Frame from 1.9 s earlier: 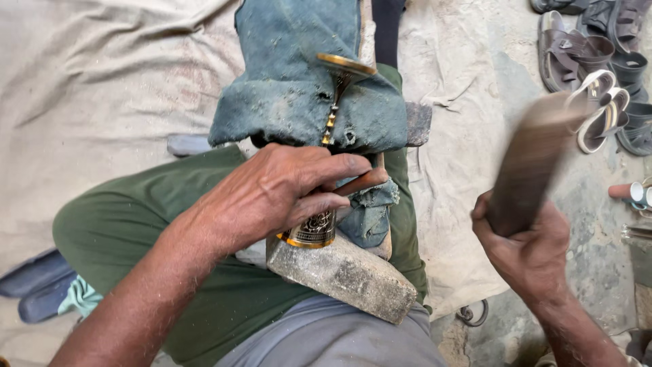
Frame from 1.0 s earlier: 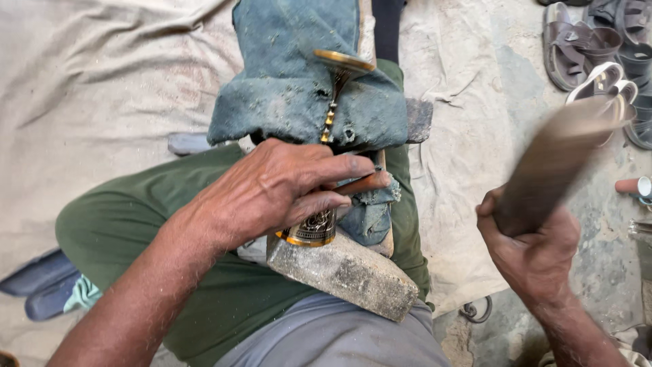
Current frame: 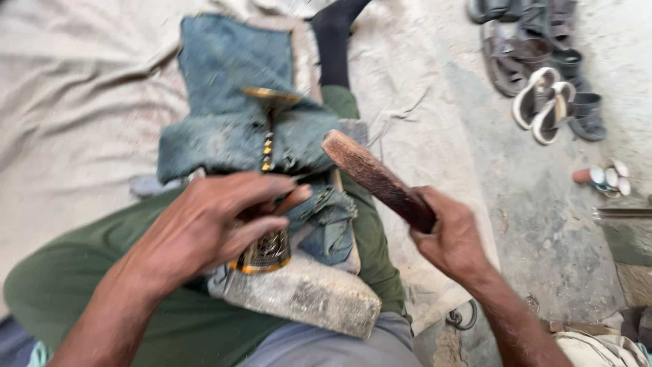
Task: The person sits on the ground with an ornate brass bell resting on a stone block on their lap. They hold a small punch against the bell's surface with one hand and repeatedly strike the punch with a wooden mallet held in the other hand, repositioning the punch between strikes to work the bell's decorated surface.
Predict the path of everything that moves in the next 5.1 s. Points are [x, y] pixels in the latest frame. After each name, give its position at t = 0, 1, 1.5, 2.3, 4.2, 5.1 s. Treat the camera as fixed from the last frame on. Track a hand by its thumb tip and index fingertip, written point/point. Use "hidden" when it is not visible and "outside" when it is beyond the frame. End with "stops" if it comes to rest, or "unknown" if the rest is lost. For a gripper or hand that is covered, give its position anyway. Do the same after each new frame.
wooden mallet stick: [377, 180] [375, 205] [371, 205] [398, 227] hidden [441, 176]
small engraving punch: [288, 202] hidden hidden hidden hidden [222, 215]
left hand: [280, 232]/[293, 192] [202, 150]/[217, 146] [202, 164]/[206, 151] [240, 175]/[240, 164] [177, 235]/[166, 213] [244, 234]/[219, 196]
right hand: [420, 224]/[416, 203] [365, 258]/[363, 226] [363, 257]/[360, 227] [388, 265]/[398, 245] unknown

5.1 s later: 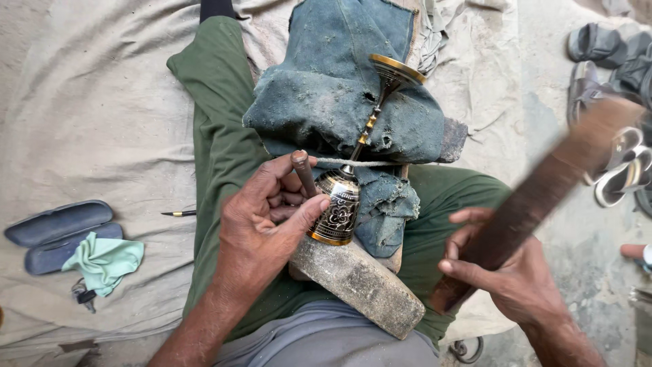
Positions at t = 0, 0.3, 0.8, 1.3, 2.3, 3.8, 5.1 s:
wooden mallet stick: [535, 204] [489, 130] [388, 124] [395, 99] [421, 147] [487, 93] [489, 23]
small engraving punch: [306, 176] [297, 180] [313, 179] [315, 180] [324, 187] [330, 183] [321, 164]
left hand: [321, 202]/[307, 158] [323, 196]/[296, 164] [333, 199]/[302, 160] [335, 201]/[307, 161] [336, 206]/[316, 166] [339, 207]/[330, 159] [332, 194]/[315, 149]
right hand: [449, 264]/[457, 220] [459, 221]/[466, 179] [477, 133]/[445, 83] [485, 130]/[468, 92] [498, 149]/[490, 111] [509, 168]/[501, 130] [468, 107]/[458, 75]

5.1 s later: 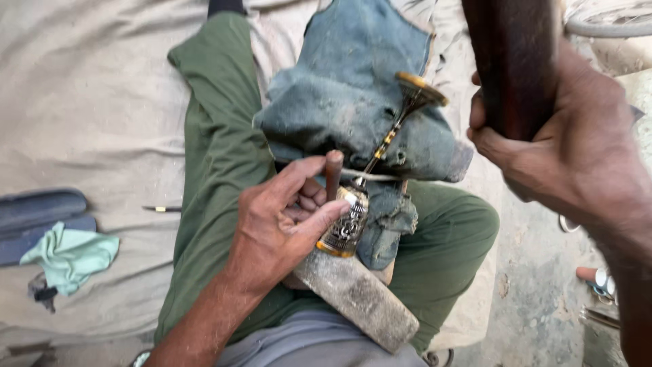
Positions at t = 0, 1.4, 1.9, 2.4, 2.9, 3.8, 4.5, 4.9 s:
wooden mallet stick: [512, 61] [608, 146] [415, 164] [424, 190] [431, 181] [437, 177] [453, 142] [421, 157]
small engraving punch: [333, 176] [304, 198] [321, 204] [326, 211] [328, 207] [331, 202] [310, 190] [325, 207]
left hand: [342, 207]/[329, 161] [331, 214]/[306, 187] [340, 218]/[315, 185] [343, 220]/[323, 191] [344, 219]/[325, 188] [344, 219]/[330, 186] [333, 212]/[312, 178] [340, 222]/[324, 191]
right hand: [483, 137]/[477, 105] [526, 173]/[563, 124] [508, 206]/[475, 134] [496, 202]/[467, 142] [510, 212]/[490, 154] [504, 225]/[493, 158] [520, 203]/[517, 165] [485, 194]/[468, 132]

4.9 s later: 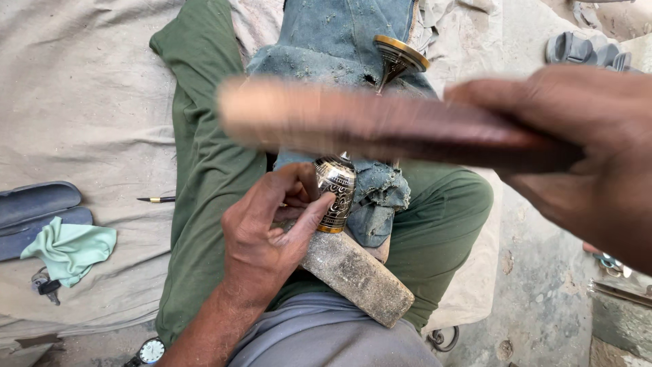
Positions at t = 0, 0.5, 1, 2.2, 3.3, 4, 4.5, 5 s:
wooden mallet stick: [402, 124] [410, 134] [353, 164] [494, 204] [489, 238] [493, 252] [508, 259] [474, 260]
small engraving punch: [311, 183] [300, 184] [293, 181] [391, 175] [398, 185] [399, 189] [398, 194] [399, 195]
ornate brass bell: [336, 180] [336, 180] [330, 190] [325, 209] stops
left hand: [327, 198]/[308, 167] [322, 191]/[299, 160] [294, 198]/[299, 170] [370, 202]/[402, 159] [373, 204]/[401, 173] [373, 207]/[416, 180] [370, 212]/[412, 183] [371, 211]/[413, 185]
right hand: [470, 158]/[448, 94] [483, 175]/[476, 126] [367, 234]/[374, 199] [458, 250]/[481, 237] [464, 271]/[487, 264] [462, 283]/[482, 273] [463, 279]/[483, 268] [464, 284]/[483, 280]

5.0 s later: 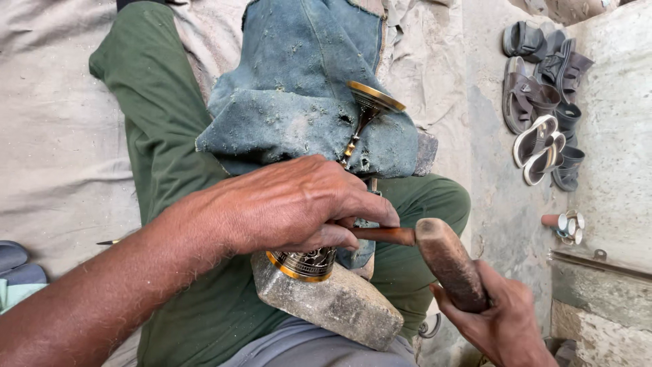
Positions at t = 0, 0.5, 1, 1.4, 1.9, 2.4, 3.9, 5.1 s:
wooden mallet stick: [451, 265] [463, 260] [480, 247] [537, 272] [495, 253] [558, 279] [508, 180] [425, 193]
small engraving punch: [380, 234] [386, 233] [382, 225] [379, 232] [372, 221] [369, 228] [326, 213] [345, 222]
left hand: [353, 253]/[394, 223] [364, 253]/[402, 221] [360, 247]/[394, 211] [353, 251]/[392, 218] [348, 245]/[383, 211] [348, 244]/[384, 215] [328, 244]/[333, 193] [338, 248]/[349, 205]
right hand: [444, 289]/[462, 284] [431, 288]/[446, 276] [430, 291]/[444, 266] [443, 283]/[457, 274] [440, 282]/[452, 275] [461, 274]/[481, 265] [439, 248]/[450, 223] [463, 226]/[469, 201]

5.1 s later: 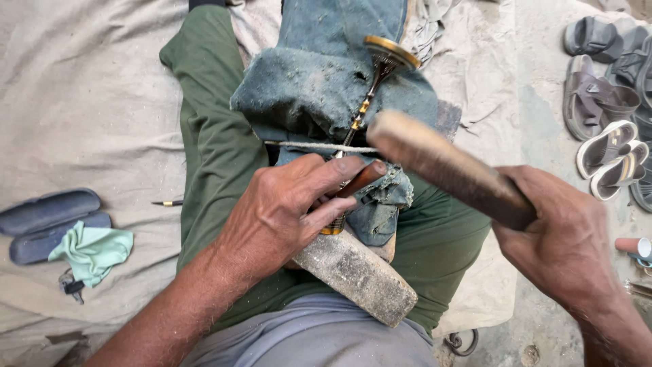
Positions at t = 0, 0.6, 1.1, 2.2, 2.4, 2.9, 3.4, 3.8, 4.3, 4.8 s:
wooden mallet stick: [453, 171] [423, 126] [405, 124] [472, 157] [468, 172] [483, 163] [513, 146] [572, 149] [503, 223] [571, 175]
small engraving punch: [359, 181] [357, 176] [357, 175] [359, 175] [360, 177] [366, 179] [345, 167] [357, 181] [368, 204] [371, 189]
left hand: [351, 208]/[362, 163] [351, 204]/[360, 156] [349, 203]/[356, 155] [351, 203]/[362, 152] [351, 204]/[363, 153] [356, 208]/[372, 155] [345, 201]/[359, 148] [348, 212]/[368, 164] [354, 215]/[385, 180] [355, 220]/[385, 170]
right hand: [494, 208]/[502, 180] [469, 180]/[474, 149] [457, 180]/[455, 146] [509, 199]/[521, 170] [510, 202]/[521, 178] [523, 207]/[531, 176] [518, 206]/[529, 180] [525, 211]/[541, 193] [504, 234]/[520, 224] [524, 227]/[537, 209]

